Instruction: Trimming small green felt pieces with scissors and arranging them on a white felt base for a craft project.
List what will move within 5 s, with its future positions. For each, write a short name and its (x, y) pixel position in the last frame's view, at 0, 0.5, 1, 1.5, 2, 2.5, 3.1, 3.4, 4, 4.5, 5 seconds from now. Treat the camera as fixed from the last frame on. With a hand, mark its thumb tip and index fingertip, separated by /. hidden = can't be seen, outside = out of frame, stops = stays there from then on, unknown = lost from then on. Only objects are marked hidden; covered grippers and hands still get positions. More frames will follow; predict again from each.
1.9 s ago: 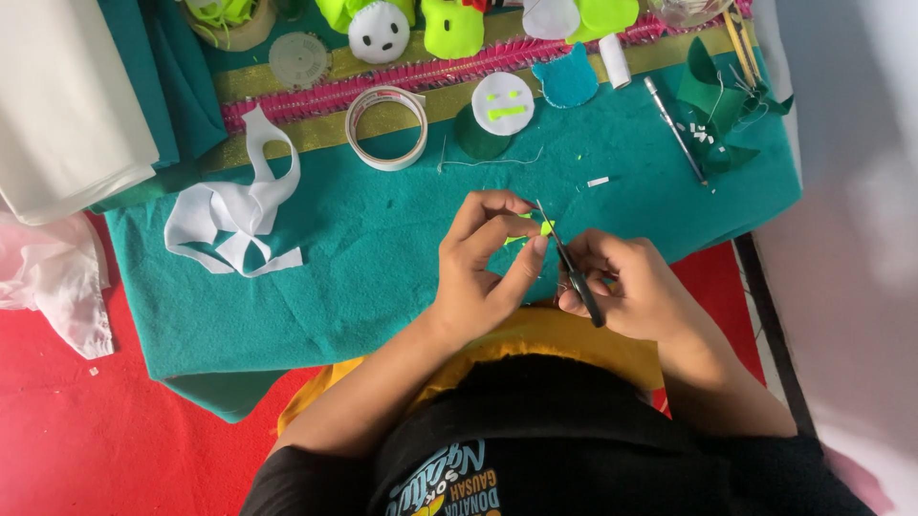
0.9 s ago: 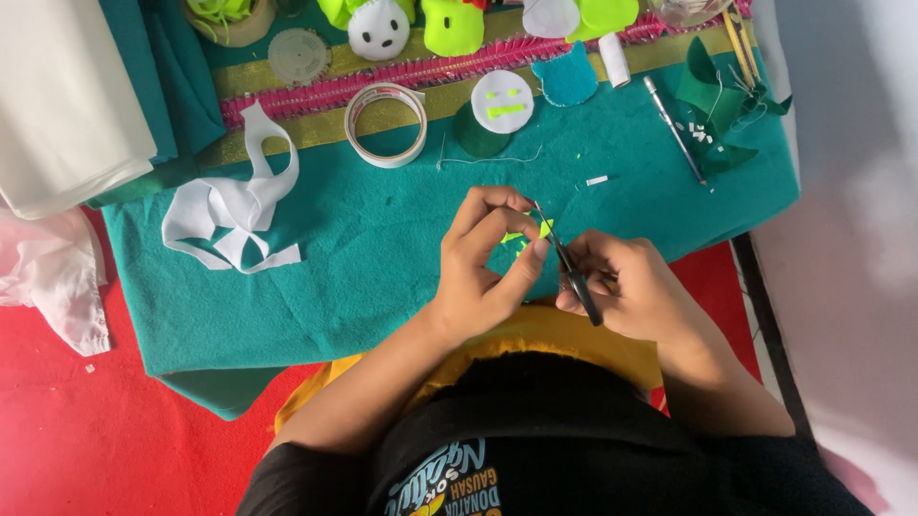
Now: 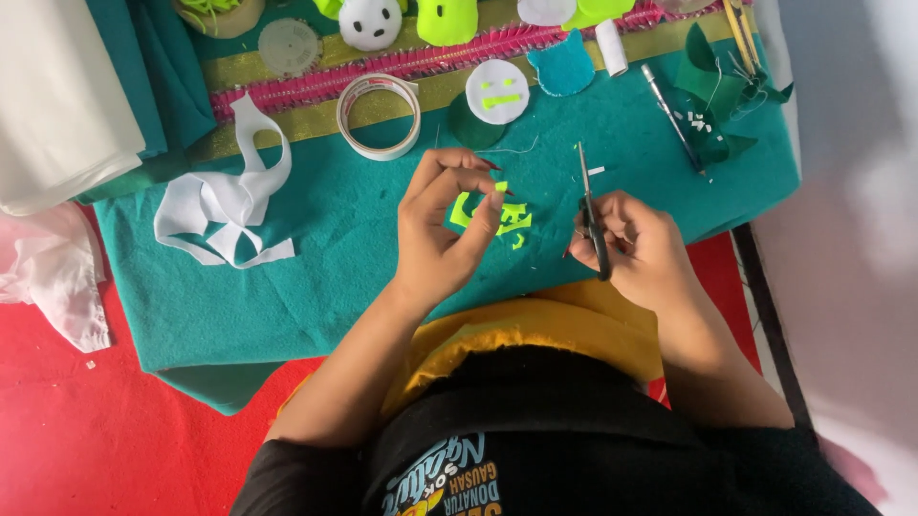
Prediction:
black-handled scissors: (592, 219) (577, 204) (605, 186) (614, 187) (608, 190) (584, 193) (593, 189) (643, 262) (657, 272) stops
thin neon green felt strip: hidden hidden hidden hidden (478, 198) (478, 197) (536, 207) (545, 221) (575, 259) (580, 267) (568, 251)
left hand: (499, 192)/(498, 194) (517, 206)/(506, 199) (522, 234)/(518, 217) (520, 202)/(525, 201) (523, 203)/(544, 203) (515, 208)/(540, 202) (527, 200)/(533, 224) (534, 210)/(529, 229) (568, 242)/(552, 257) (573, 249)/(555, 261) (581, 244)/(579, 237)
right hand: (564, 240)/(587, 234) (547, 224)/(568, 210) (568, 204)/(591, 199) (578, 203)/(597, 200) (565, 215)/(575, 206) (540, 222)/(557, 205) (552, 218)/(575, 193) (652, 293)/(638, 279) (681, 317)/(673, 290) (678, 324)/(678, 290) (674, 322)/(678, 287)

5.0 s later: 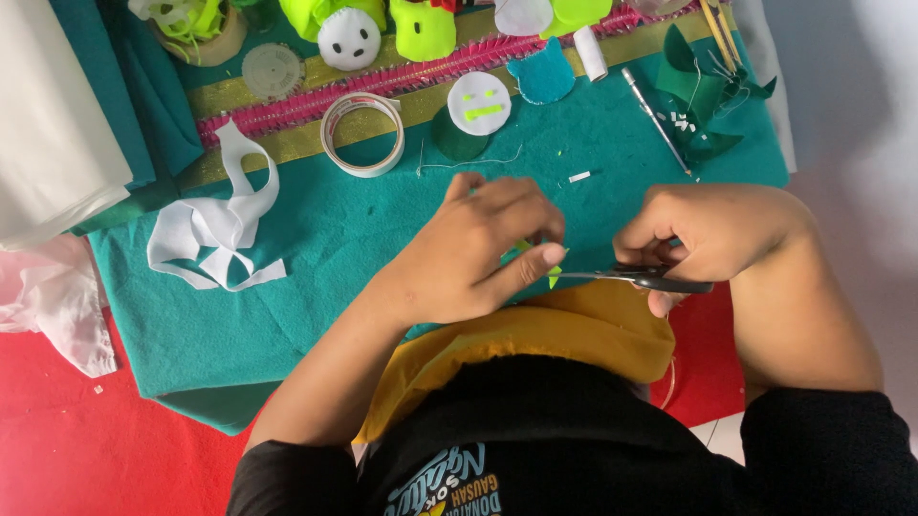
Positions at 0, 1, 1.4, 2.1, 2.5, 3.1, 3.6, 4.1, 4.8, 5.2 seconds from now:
black-handled scissors: (635, 278) (616, 251) (589, 199) (568, 205) stops
thin neon green felt strip: (542, 261) (522, 212) (471, 206) (471, 206) hidden hidden hidden hidden hidden hidden
tiny neon green felt triangle: hidden hidden (532, 231) (520, 220) (521, 200) (511, 111) stops
left hand: (553, 254)/(552, 247) (541, 254)/(538, 248) (531, 244)/(536, 240) (519, 231)/(519, 231) (503, 203)/(501, 206) (488, 182)/(485, 117) (496, 182)/(487, 116) (479, 179)/(465, 120) (471, 177)/(472, 120) (473, 179)/(473, 122)
right hand: (659, 325)/(661, 290) (626, 288)/(638, 272) (616, 233)/(597, 179) (527, 226)/(524, 216) (520, 200)/(528, 197) (519, 116)/(522, 114) (527, 103)/(536, 102) (521, 121)/(520, 111) stops

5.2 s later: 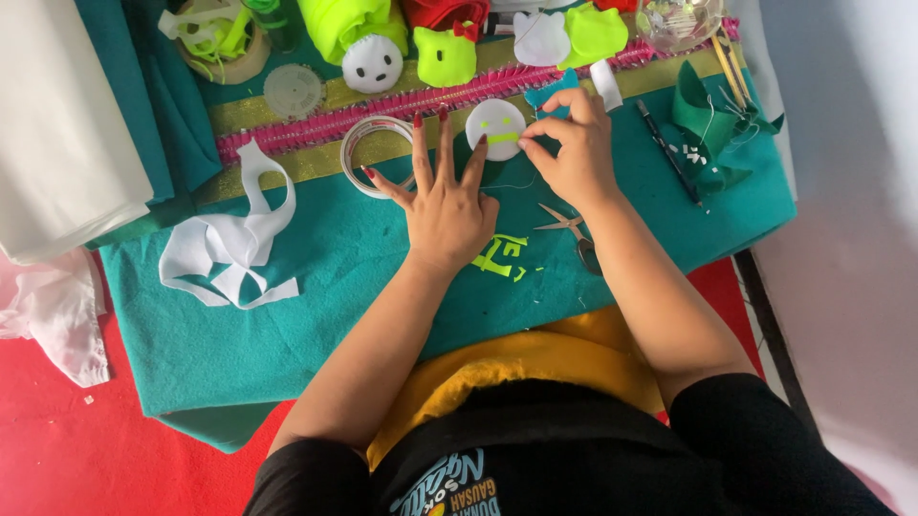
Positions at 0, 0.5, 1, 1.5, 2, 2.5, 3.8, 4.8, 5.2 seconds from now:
left hand: (480, 197)/(481, 143) (482, 199)/(482, 145) (480, 199)/(483, 146) (475, 187)/(462, 148) (489, 189)/(487, 151) (490, 190)/(489, 148) (469, 185)/(464, 148) (481, 173)/(473, 202) (463, 177)/(457, 165)
right hand: (522, 142)/(527, 140) (529, 133)/(534, 136) (518, 140)/(530, 142) (539, 134)/(540, 131) (560, 137)/(536, 138) (552, 138)/(523, 137) (527, 144)/(492, 146) (595, 84)/(576, 123) (596, 102)/(601, 94)

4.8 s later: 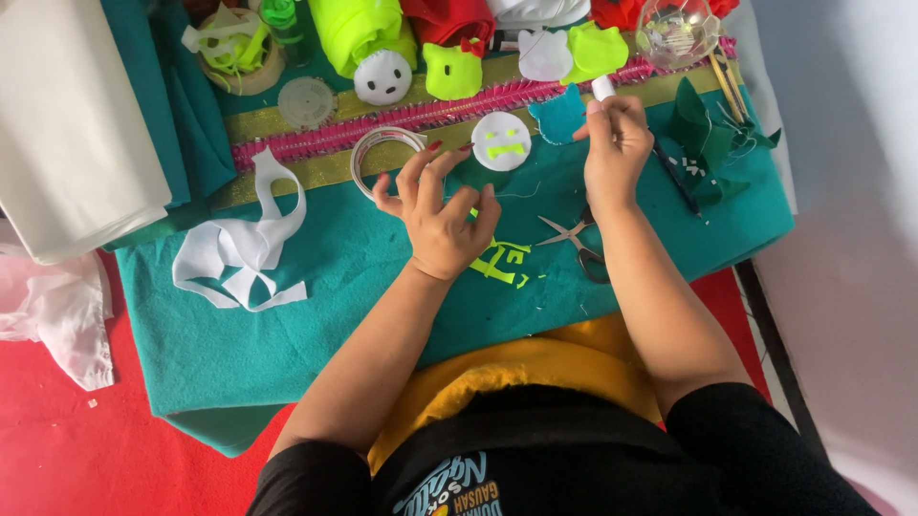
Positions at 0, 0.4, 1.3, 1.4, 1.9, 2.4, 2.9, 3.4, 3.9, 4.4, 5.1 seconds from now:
left hand: (483, 183)/(475, 210) (466, 186)/(460, 174) (429, 170)/(443, 169) (430, 173)/(446, 170) (443, 173)/(447, 168) (463, 172)/(468, 189) (461, 168)/(453, 207) (462, 166)/(466, 168) (470, 165)/(465, 197) stops
right hand: (594, 99)/(576, 135) (595, 116)/(600, 109) (587, 101)/(574, 146) (580, 104)/(574, 144) (583, 105)/(579, 133) (586, 103)/(577, 134) (654, 91)/(615, 122) (537, 150)/(532, 149) (523, 153)/(530, 152) stops

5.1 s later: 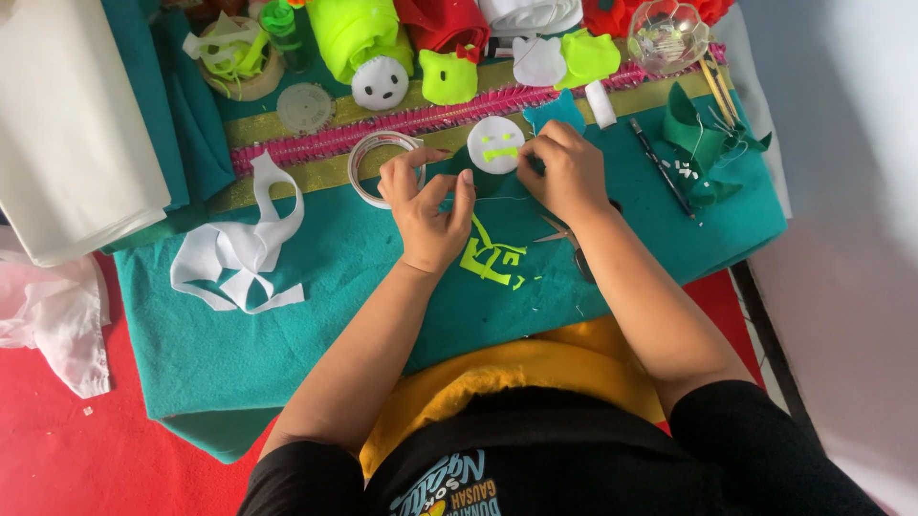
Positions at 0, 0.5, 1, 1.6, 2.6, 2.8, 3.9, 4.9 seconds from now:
tiny neon green felt triangle: (515, 153) (521, 155) (583, 131) (572, 169) (541, 155) (525, 152) (517, 153) (515, 156)
left hand: (464, 166)/(460, 197) (463, 166)/(460, 196) (459, 170)/(458, 199) (498, 190)/(485, 207) (519, 228)/(503, 231) (518, 228)/(503, 229) (516, 233)/(502, 229) (474, 201)/(493, 224)
right hand: (523, 151)/(529, 160) (532, 153)/(534, 159) (591, 133)/(588, 135) (574, 170)/(575, 176) (554, 157)/(551, 157) (540, 148)/(536, 152) (526, 154)/(531, 161) (545, 146)/(522, 139)

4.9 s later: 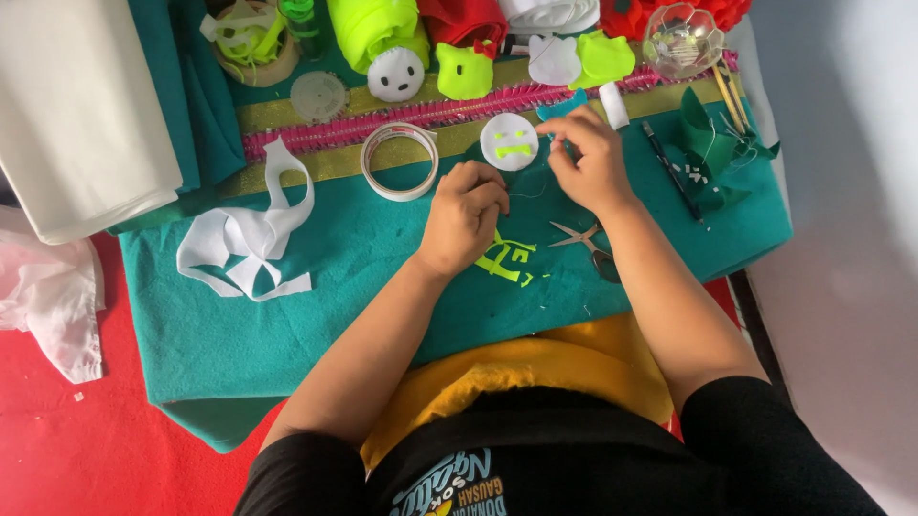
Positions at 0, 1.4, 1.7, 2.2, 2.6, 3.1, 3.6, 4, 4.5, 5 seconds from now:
black-handled scissors: (585, 238) (608, 234) (603, 218) (591, 208) (578, 226) (606, 211) (557, 246) (546, 249) stops
thin neon green felt strip: (498, 236) hidden hidden hidden (480, 198) (460, 203) (467, 207) (472, 211) (479, 215) (479, 215)
wide neon green felt scrap: (505, 272) (505, 272) (505, 272) (505, 272) (505, 272) (501, 257) (528, 199) (534, 206) stops
left hand: (486, 191)/(503, 215) (517, 233)/(511, 227) (519, 217)/(518, 213) (521, 233)/(515, 227) (483, 203)/(502, 177) (511, 264)/(508, 260) (525, 210)/(511, 186) (534, 218)/(518, 191) (537, 218)/(526, 189) (534, 218)/(514, 185)
right hand: (556, 140)/(534, 131) (625, 258)/(637, 241) (594, 250)/(615, 214) (574, 235)/(596, 215) (560, 251)/(578, 234) (582, 229)/(601, 219) (543, 272)/(553, 260) (532, 273)/(543, 266) stops

